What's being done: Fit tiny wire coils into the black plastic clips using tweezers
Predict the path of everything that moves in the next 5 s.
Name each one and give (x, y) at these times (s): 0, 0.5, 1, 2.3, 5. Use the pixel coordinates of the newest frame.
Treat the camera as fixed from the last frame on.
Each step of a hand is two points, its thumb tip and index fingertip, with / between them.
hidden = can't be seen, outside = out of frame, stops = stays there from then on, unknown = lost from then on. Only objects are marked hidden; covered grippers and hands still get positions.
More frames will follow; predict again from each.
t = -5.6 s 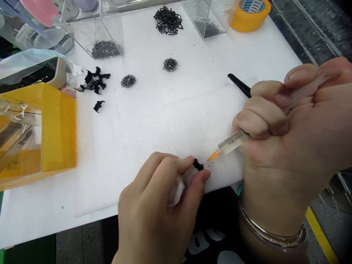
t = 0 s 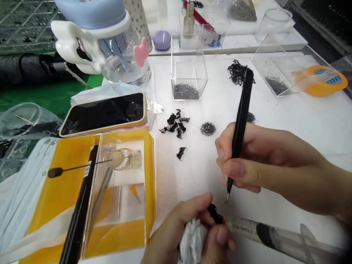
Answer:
black tweezers: (240, 132) (226, 134) (223, 126) (228, 134) (294, 96)
tiny wire coil: (226, 202) (229, 209) (231, 208) hidden hidden
left hand: (227, 221)/(211, 202) (225, 218)/(217, 210) (228, 219)/(219, 213) (223, 222)/(221, 215) unknown
right hand: (222, 176)/(228, 173) (219, 180)/(225, 186) (224, 188)/(223, 191) unknown

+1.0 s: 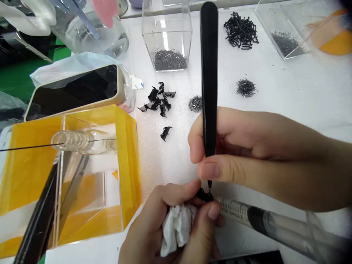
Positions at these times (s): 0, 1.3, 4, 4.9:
black tweezers: (209, 95) (207, 97) (310, 33) (341, 152)

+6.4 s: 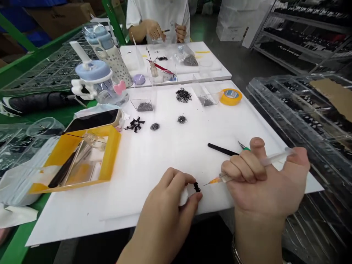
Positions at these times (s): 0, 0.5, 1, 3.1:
syringe with orange needle: (253, 166) (247, 168) (249, 169) (124, 138)
black plastic clip: (197, 187) (196, 186) (197, 186) (193, 215)
crumpled white tissue: (184, 196) (180, 197) (182, 197) (184, 231)
left hand: (194, 192)/(195, 186) (192, 193)/(194, 187) (193, 191)/(194, 187) (190, 224)/(198, 213)
right hand: (300, 149)/(263, 150) (287, 153)/(256, 152) (288, 156)/(256, 156) (122, 131)/(121, 139)

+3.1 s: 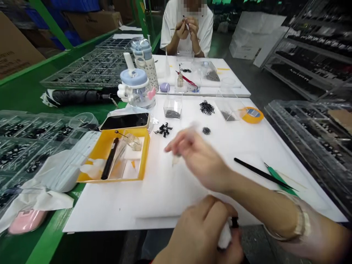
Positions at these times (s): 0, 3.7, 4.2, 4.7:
syringe with orange needle: (184, 143) (174, 150) stops
black tweezers: (263, 174) (208, 112) (212, 109) (235, 139)
black plastic clip: (235, 221) hidden hidden (191, 186)
crumpled white tissue: (224, 235) hidden hidden (179, 194)
tiny wire coil: hidden (182, 131) (187, 128) (199, 165)
right hand: (187, 137)/(180, 143) (187, 122)/(191, 122) (191, 118)/(195, 118) (206, 153)/(209, 153)

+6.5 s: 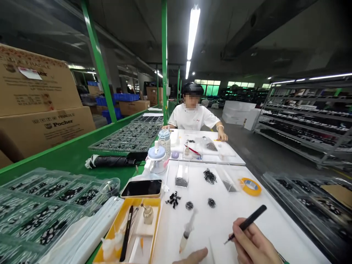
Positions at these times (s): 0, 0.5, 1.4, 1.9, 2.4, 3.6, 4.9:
black tweezers: (247, 222) (254, 232) (266, 250) (264, 251) (266, 251) (259, 254) hidden

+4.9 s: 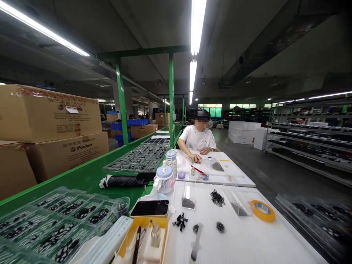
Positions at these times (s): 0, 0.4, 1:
left hand: (196, 185)/(216, 193) (205, 217)/(224, 227) outside

